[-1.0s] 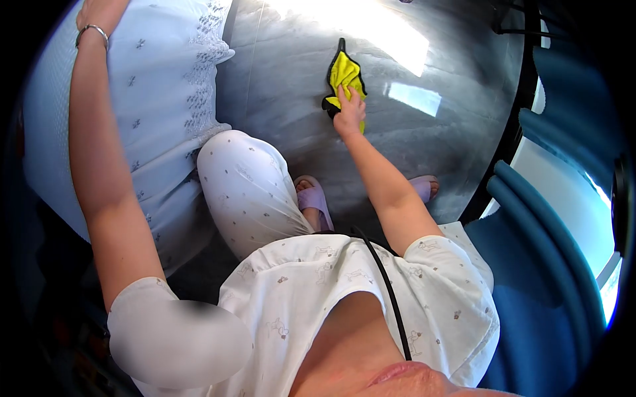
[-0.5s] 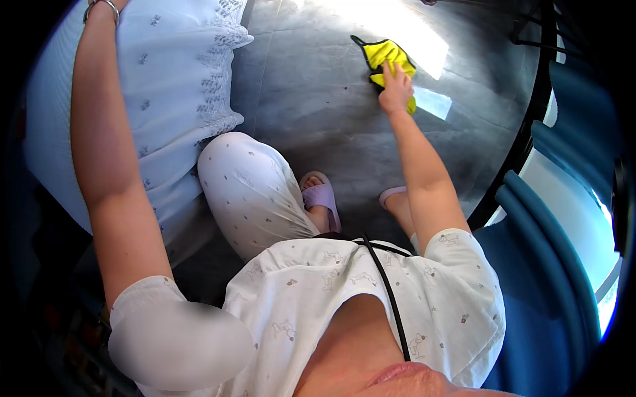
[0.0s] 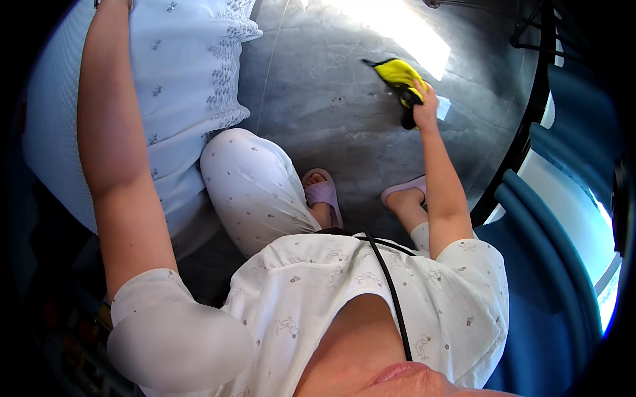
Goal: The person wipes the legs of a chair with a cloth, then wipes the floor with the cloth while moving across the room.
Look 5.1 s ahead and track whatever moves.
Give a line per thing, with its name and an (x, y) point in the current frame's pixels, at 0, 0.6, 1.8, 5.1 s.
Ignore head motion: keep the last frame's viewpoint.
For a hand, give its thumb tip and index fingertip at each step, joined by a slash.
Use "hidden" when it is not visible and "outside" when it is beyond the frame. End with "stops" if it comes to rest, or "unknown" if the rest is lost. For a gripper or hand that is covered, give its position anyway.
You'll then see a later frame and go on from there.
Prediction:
yellow and black cloth: (400, 81) (369, 88) (439, 16) hidden
right hand: (415, 98)/(412, 78) (386, 105)/(386, 83) (419, 26)/(428, 10) unknown

